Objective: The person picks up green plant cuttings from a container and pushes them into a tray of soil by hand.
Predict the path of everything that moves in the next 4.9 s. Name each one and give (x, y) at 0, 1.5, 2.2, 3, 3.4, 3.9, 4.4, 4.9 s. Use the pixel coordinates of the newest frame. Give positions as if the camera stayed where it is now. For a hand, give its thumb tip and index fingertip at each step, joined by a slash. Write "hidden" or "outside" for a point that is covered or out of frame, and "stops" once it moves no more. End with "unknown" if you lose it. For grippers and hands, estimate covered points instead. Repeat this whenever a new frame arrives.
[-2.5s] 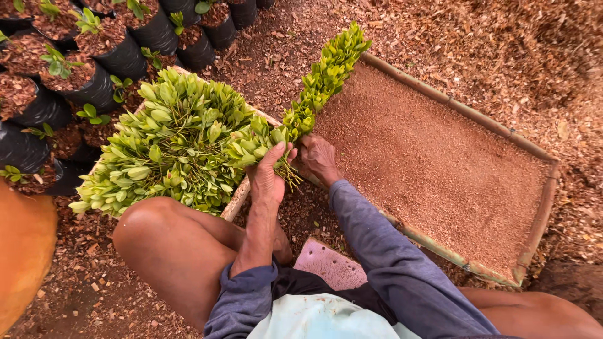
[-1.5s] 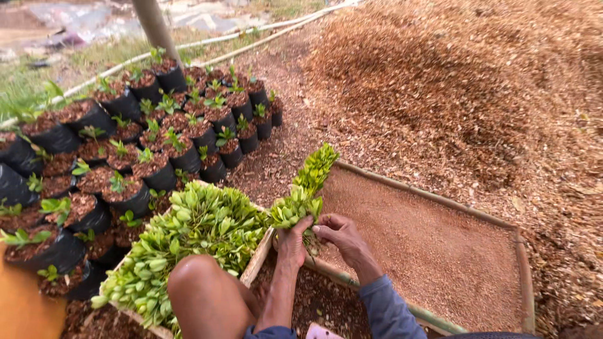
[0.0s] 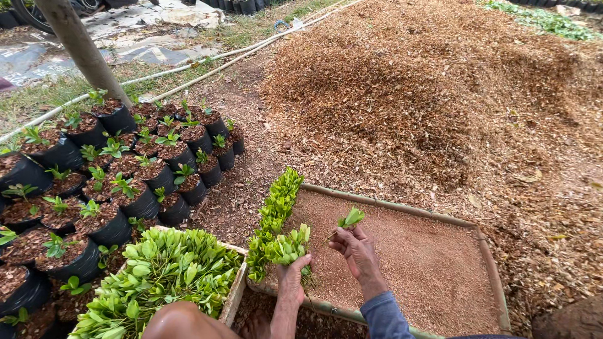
bunch of green cuttings: (288, 249) (306, 274) (301, 275) (282, 247) (283, 251) (297, 260) (298, 272) (298, 271)
green leafy cutting: (350, 219) (307, 169) (297, 174) hidden hidden hidden hidden hidden
green leafy cutting: hidden (328, 263) (323, 267) (297, 232) (299, 234) (322, 184) (305, 172) (300, 174)
left hand: (311, 257)/(303, 248) (324, 277)/(317, 273) (320, 281)/(313, 277) (303, 245)/(288, 243) (309, 251)/(286, 242) (316, 262)/(305, 255) (318, 277)/(307, 269) (317, 275)/(306, 268)
right hand: (339, 230)/(339, 223) (307, 177)/(306, 178) (302, 182)/(305, 183) (312, 182)/(311, 183) (300, 243)/(303, 242) (316, 187)/(317, 187) (306, 177)/(308, 178) (304, 178)/(304, 180)

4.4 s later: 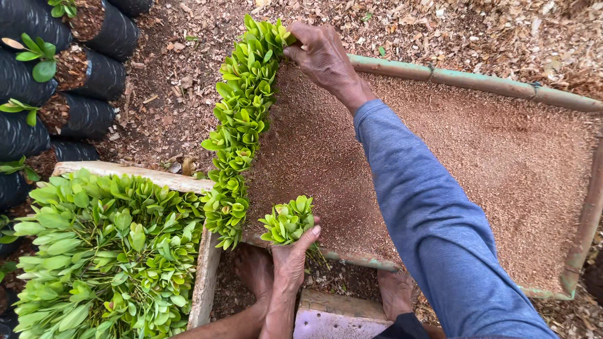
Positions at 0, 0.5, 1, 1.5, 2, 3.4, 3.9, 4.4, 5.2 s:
bunch of green cuttings: (290, 222) (289, 223) (289, 223) (244, 227) (248, 233) (293, 234) (292, 234) (285, 231) (235, 234)
green leafy cutting: hidden hidden hidden hidden (321, 139) (274, 52) (273, 53) (274, 58) hidden
left hand: (319, 230)/(302, 212) (318, 230)/(301, 213) (318, 229)/(303, 213) (276, 221)/(253, 205) (278, 226)/(260, 215) (318, 236)/(311, 229) (318, 236)/(311, 232) (308, 233)/(303, 221) (248, 234)/(234, 219)
right hand: (286, 47)/(291, 51) (283, 46)/(283, 51) (287, 49)/(291, 62) (276, 256)/(280, 246) (321, 159)/(321, 148) (287, 61)/(280, 67) (290, 62)/(289, 74) (284, 77)/(286, 76) (297, 240)/(287, 223)

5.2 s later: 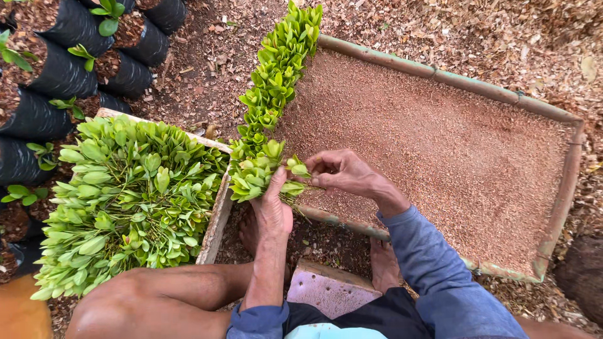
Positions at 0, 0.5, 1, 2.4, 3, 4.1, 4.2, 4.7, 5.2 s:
bunch of green cuttings: (258, 175) (276, 172) (281, 178) (290, 187) (291, 186) (290, 188) (290, 187) (282, 180) (261, 183)
green leafy cutting: (299, 169) (326, 152) (323, 137) (313, 36) (311, 36) (311, 36) (312, 35) hidden hidden
green leafy cutting: hidden hidden hidden (307, 175) (307, 175) (306, 176) (306, 176) (300, 166) (283, 162)
left hand: (271, 174)/(258, 164) (303, 169)/(285, 157) (309, 177)/(287, 166) (310, 187)/(303, 186) (310, 188)/(301, 185) (310, 189)/(302, 187) (310, 189)/(300, 187) (312, 179)/(296, 167) (283, 173)/(271, 167)
right hand: (312, 184)/(305, 171) (317, 172)/(315, 163) (316, 158)/(318, 136) (314, 48)/(314, 52) (314, 51)/(319, 59) (319, 52)/(317, 64) (321, 54)/(317, 66) (317, 66)/(314, 48) (297, 187)/(294, 183)

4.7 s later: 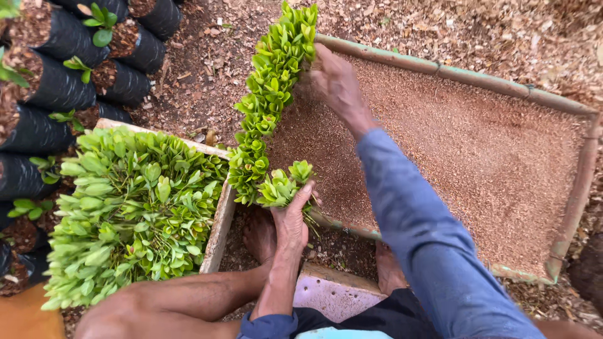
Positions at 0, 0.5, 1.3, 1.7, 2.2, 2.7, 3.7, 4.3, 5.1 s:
bunch of green cuttings: (283, 186) (261, 191) (280, 195) (280, 195) (280, 196) (264, 191) (273, 195) stops
green leafy cutting: (301, 172) (282, 170) (307, 45) (303, 50) (308, 50) hidden hidden hidden hidden
green leafy cutting: hidden hidden (301, 177) (301, 177) (300, 178) (294, 169) (336, 90) (299, 63) (300, 64)
left hand: (312, 185)/(296, 173) (283, 181)/(271, 174) (305, 191)/(297, 189) (305, 192)/(295, 189) (303, 193)/(293, 188) (298, 185)/(286, 177) (299, 189)/(289, 185) stops
right hand: (315, 68)/(312, 49) (298, 194)/(294, 191) (307, 57)/(305, 65) (311, 61)/(309, 70) (317, 77)/(313, 78) (298, 187)/(297, 181) (320, 103)/(325, 103) (310, 66)/(309, 79) (308, 78)/(311, 85)

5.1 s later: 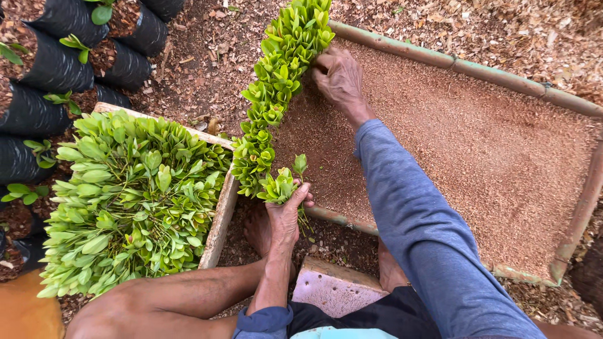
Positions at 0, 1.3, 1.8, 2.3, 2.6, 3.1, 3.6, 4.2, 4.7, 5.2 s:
bunch of green cuttings: (280, 187) (265, 186) (274, 184) (277, 184) (277, 185) (278, 184) (265, 184) (229, 190) (224, 187) (237, 187)
green leafy cutting: (300, 166) (295, 161) (336, 68) (311, 57) (306, 56) (304, 61) (302, 63) hidden hidden hidden
green leafy cutting: hidden hidden hidden hidden hidden hidden hidden hidden (333, 101) (309, 55)
left hand: (306, 186)/(296, 181) (296, 184)/(292, 180) (302, 183)/(297, 182) (303, 183)/(296, 181) (303, 184)/(297, 182) (304, 183)/(297, 182) (293, 177)/(292, 173) (244, 169)/(248, 167) (242, 172)/(245, 172) (258, 173)/(257, 173)
right hand: (317, 67)/(319, 74) (304, 186)/(299, 185) (327, 84)/(332, 79) (307, 65)/(314, 73) (305, 63)/(311, 72) (314, 70)/(313, 81) (313, 80)/(315, 75) (289, 225)/(281, 211) (339, 121)/(339, 117) (311, 75)/(313, 79)

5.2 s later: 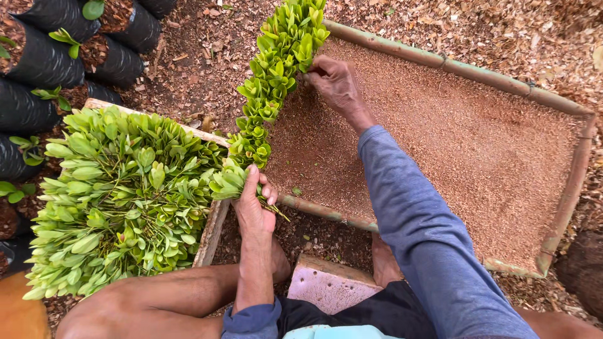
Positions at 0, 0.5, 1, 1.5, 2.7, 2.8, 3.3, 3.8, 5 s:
bunch of green cuttings: (233, 183) (234, 184) (243, 182) (240, 181) (245, 183) stops
green leafy cutting: (304, 53) (294, 65) (296, 66) hidden hidden hidden hidden hidden hidden
left hand: (254, 169)/(253, 169) (259, 169)/(257, 169) (266, 171)/(267, 171) (260, 170)/(264, 162) (266, 172)/(267, 170) (265, 173)/(266, 171) (268, 173)/(268, 170) (270, 173)/(270, 169) (267, 172)/(269, 160)
right hand: (307, 72)/(308, 77) (301, 78)/(299, 79) (303, 80)/(303, 86) (302, 90)/(301, 90) (298, 85)/(298, 85) (295, 86)/(298, 83) (293, 84)/(299, 84) (293, 84)/(292, 87) (265, 200)/(263, 190)

